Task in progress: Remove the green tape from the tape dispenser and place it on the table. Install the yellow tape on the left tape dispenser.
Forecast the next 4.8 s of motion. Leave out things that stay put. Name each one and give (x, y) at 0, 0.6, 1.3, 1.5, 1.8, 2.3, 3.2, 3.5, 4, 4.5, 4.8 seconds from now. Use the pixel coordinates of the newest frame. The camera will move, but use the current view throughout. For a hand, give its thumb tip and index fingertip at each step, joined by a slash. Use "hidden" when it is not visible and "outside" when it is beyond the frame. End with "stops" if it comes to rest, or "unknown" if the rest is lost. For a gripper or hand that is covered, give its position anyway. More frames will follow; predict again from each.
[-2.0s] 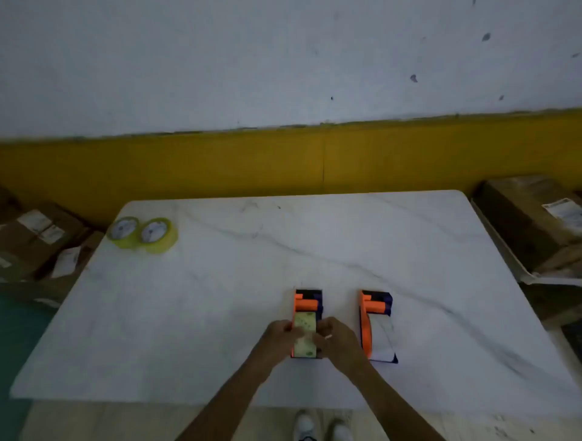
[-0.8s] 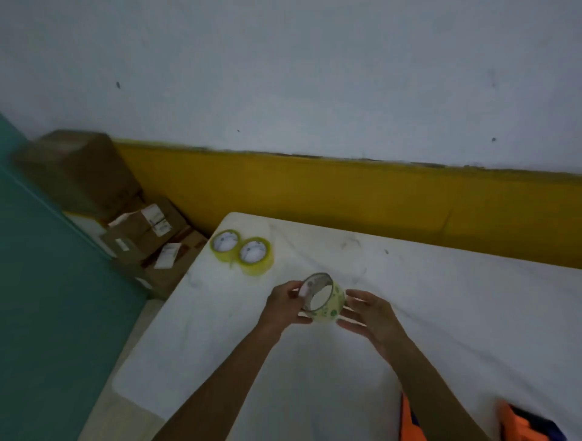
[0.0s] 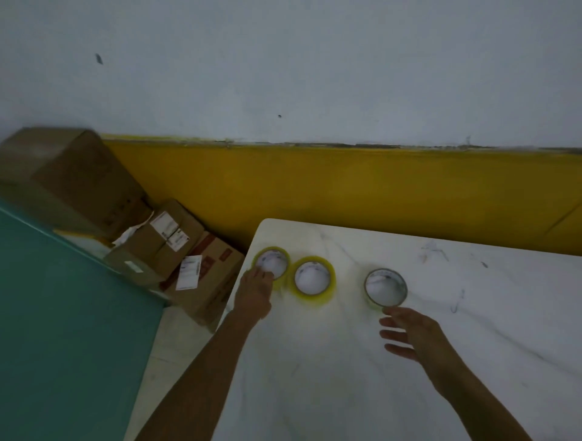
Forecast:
yellow tape roll: (272, 267) (376, 372) outside outside outside outside outside outside outside outside outside
left hand: (263, 300)/(266, 276) (391, 363)/(391, 361) outside outside outside outside outside outside outside outside outside
right hand: (395, 314)/(383, 314) (397, 381)/(391, 338) outside outside outside outside outside outside outside outside outside

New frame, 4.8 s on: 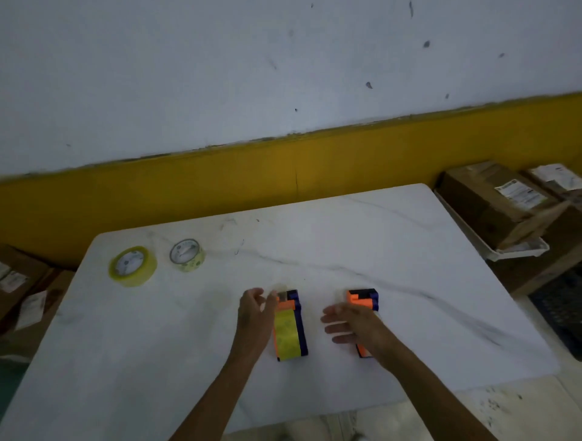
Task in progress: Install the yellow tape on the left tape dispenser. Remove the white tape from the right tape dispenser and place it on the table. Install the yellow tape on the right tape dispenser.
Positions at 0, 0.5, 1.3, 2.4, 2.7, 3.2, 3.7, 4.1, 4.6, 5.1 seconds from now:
yellow tape roll: (133, 266) (133, 266) (133, 266) (133, 266) (133, 266) (133, 263) (147, 255) (292, 251) (397, 278) (408, 321)
white tape roll: (374, 331) (374, 331) (383, 327) (219, 264) (201, 241) (228, 244) stops
orange and blue tape dispenser: (365, 318) (365, 318) (372, 327) hidden hidden hidden hidden (365, 330) stops
left hand: (273, 291)/(265, 291) (373, 301)/(350, 292) (375, 314)/(376, 317) (237, 279)/(207, 262) (208, 246)/(192, 227) (138, 283)/(135, 265) (138, 241)/(150, 245) (299, 251)/(297, 234) (396, 271)/(403, 262) (360, 314)/(354, 321)
right hand: (337, 308)/(325, 314) (412, 284)/(405, 284) (385, 327)/(385, 319) (232, 264)/(224, 263) (208, 242)/(213, 241) (234, 242)/(242, 246) (142, 256)/(148, 227) (300, 237)/(296, 214) (409, 318)/(394, 252) (419, 328)/(411, 293)

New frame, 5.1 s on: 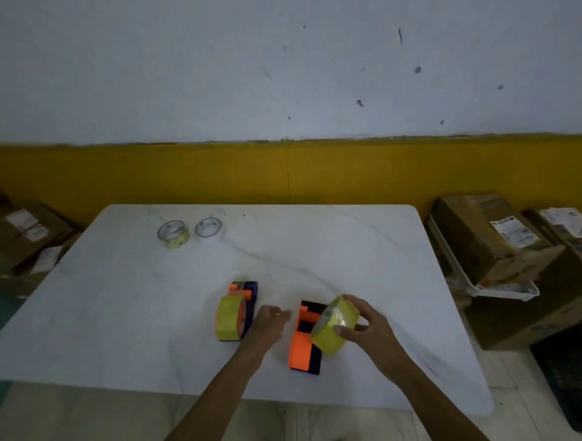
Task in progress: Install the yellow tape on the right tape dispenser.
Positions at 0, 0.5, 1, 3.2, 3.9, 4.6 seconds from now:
yellow tape roll: (334, 325) (312, 346) (301, 344) (296, 324) (304, 311) (303, 314)
orange and blue tape dispenser: (308, 337) (308, 340) (309, 340) (306, 313) (307, 305) (304, 306)
left hand: (291, 309)/(287, 315) (310, 320)/(317, 328) (312, 342)/(316, 340) (305, 307)/(306, 319) (315, 291)/(311, 317) (252, 307)/(228, 306)
right hand: (336, 331)/(341, 298) (315, 336)/(315, 321) (298, 321)/(301, 314) (303, 302)/(301, 310) (315, 341)/(314, 365) (323, 306)/(321, 320)

